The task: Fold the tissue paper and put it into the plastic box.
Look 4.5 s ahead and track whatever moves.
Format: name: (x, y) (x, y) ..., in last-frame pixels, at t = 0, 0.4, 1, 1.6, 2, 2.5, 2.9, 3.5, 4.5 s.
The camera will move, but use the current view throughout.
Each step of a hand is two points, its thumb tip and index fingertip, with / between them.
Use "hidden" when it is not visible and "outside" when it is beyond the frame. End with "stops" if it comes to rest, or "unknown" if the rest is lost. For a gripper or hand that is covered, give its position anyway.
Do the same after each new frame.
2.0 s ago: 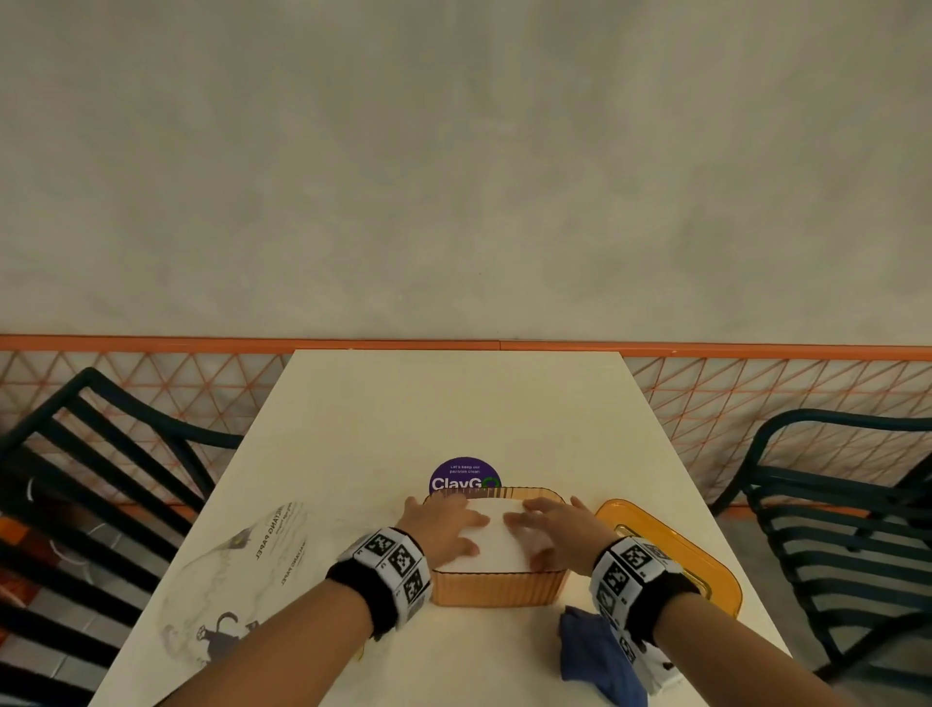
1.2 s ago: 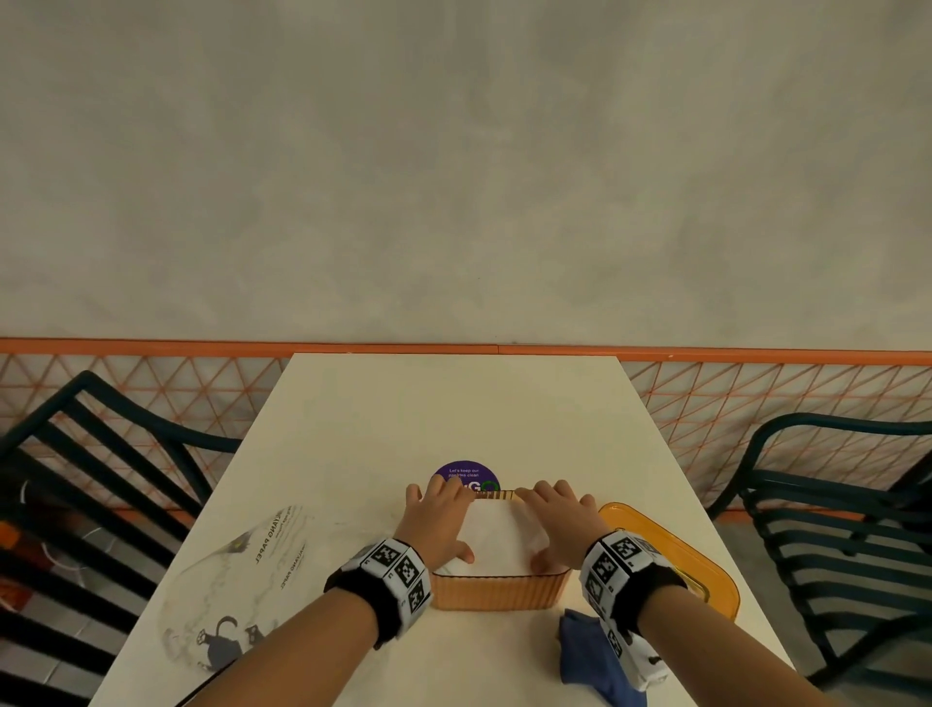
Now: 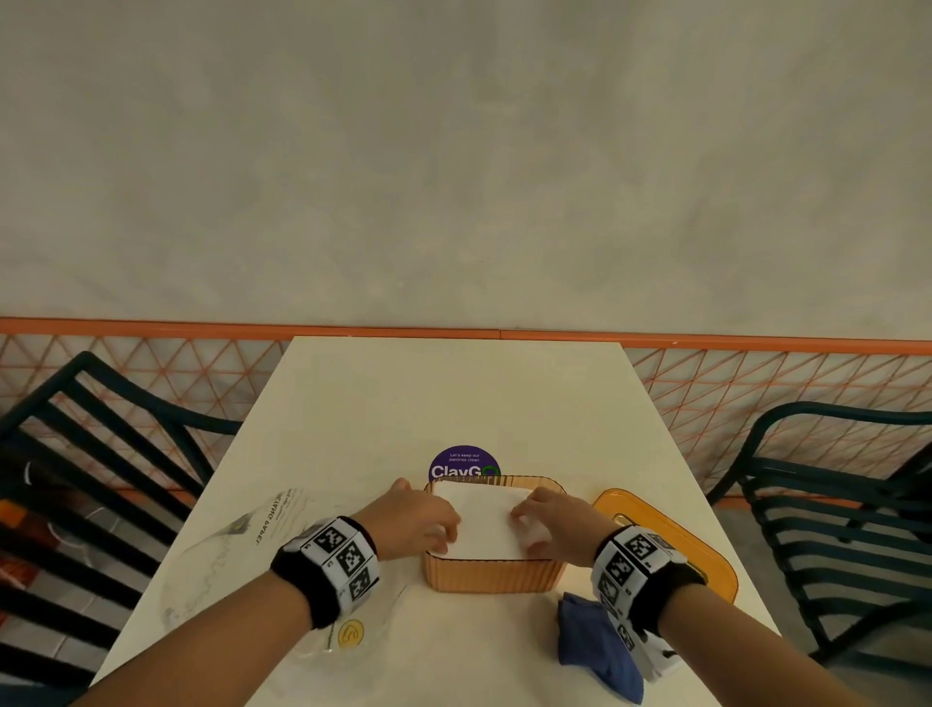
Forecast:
left hand: (451, 539)/(457, 528) (441, 541)/(451, 530) (458, 542)/(464, 528) (457, 531)/(461, 529) (456, 527)/(452, 523) (458, 525)/(453, 475) (462, 520)/(458, 499) (459, 489)/(460, 481) (461, 500)/(465, 499)
right hand: (524, 543)/(508, 507) (519, 547)/(509, 510) (504, 530)/(513, 524) (502, 529)/(515, 524) (502, 534)/(505, 521) (512, 547)/(501, 484) (519, 542)/(502, 480) (513, 543)/(496, 479) (493, 534)/(486, 469)

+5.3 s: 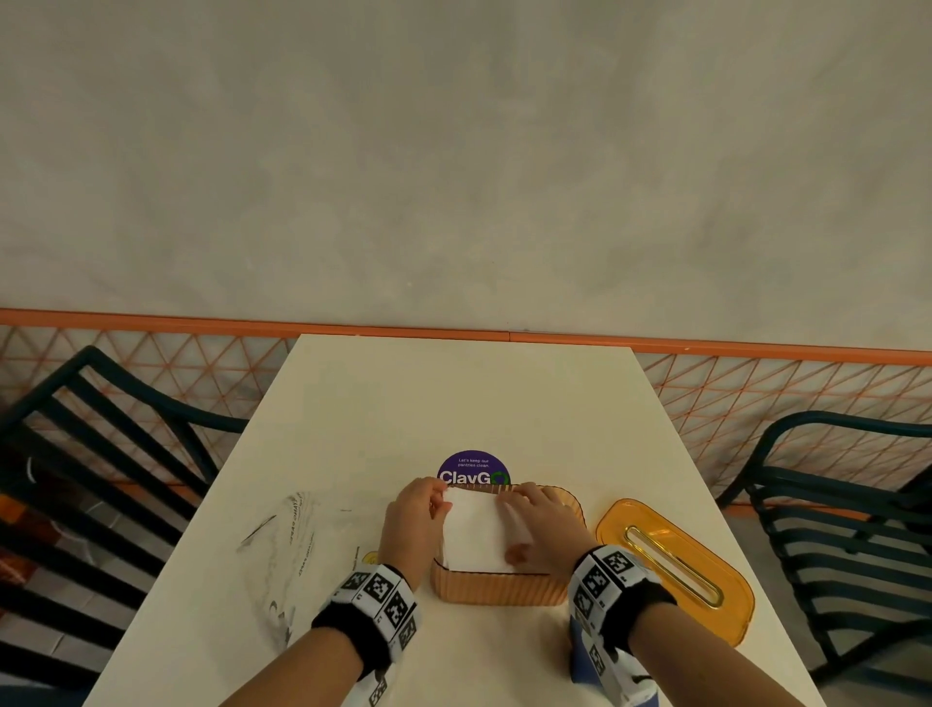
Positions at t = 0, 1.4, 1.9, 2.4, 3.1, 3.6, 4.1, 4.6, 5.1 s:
white tissue paper stack: (486, 531) (507, 534) (507, 535) (507, 533) stops
left hand: (446, 496)/(447, 482) (500, 501)/(498, 479) (489, 519)/(500, 503) (498, 532)/(497, 499) (484, 536)/(484, 516) (475, 527)/(476, 522) (470, 510)/(461, 514) (480, 549)/(502, 534) (513, 544)/(527, 521)
right hand: (504, 551)/(498, 489) (517, 544)/(511, 479) (527, 535)/(518, 481) (529, 531)/(528, 508) (534, 546)/(537, 517) (554, 541)/(551, 528) (547, 518)/(546, 519) (546, 517)/(548, 515) (590, 511)/(594, 489)

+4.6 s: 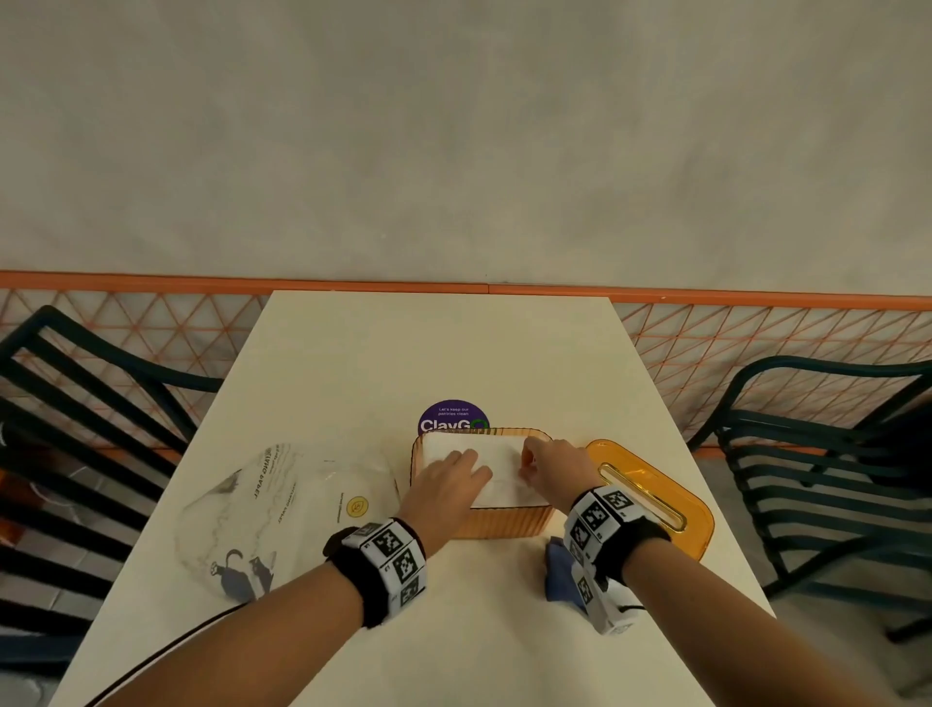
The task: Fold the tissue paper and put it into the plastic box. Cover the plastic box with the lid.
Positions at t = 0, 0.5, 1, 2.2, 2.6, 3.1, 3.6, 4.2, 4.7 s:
orange slotted plastic lid: (644, 497) (644, 497) (640, 497) (480, 457) (477, 465) (483, 466) stops
left hand: (460, 487)/(480, 473) (491, 482)/(504, 461) (490, 481)/(505, 461) (408, 482)/(408, 453) (419, 469)/(416, 446) (465, 450)/(466, 448) (484, 454)/(490, 439) (469, 434)/(466, 438) (465, 456)/(459, 442)
right hand: (522, 456)/(525, 455) (565, 449)/(568, 429) (620, 542)/(640, 460) (501, 512)/(479, 405) (499, 515)/(473, 420) (499, 456)/(491, 440) (500, 455)/(495, 446) (508, 440)/(507, 441) (513, 454)/(515, 442)

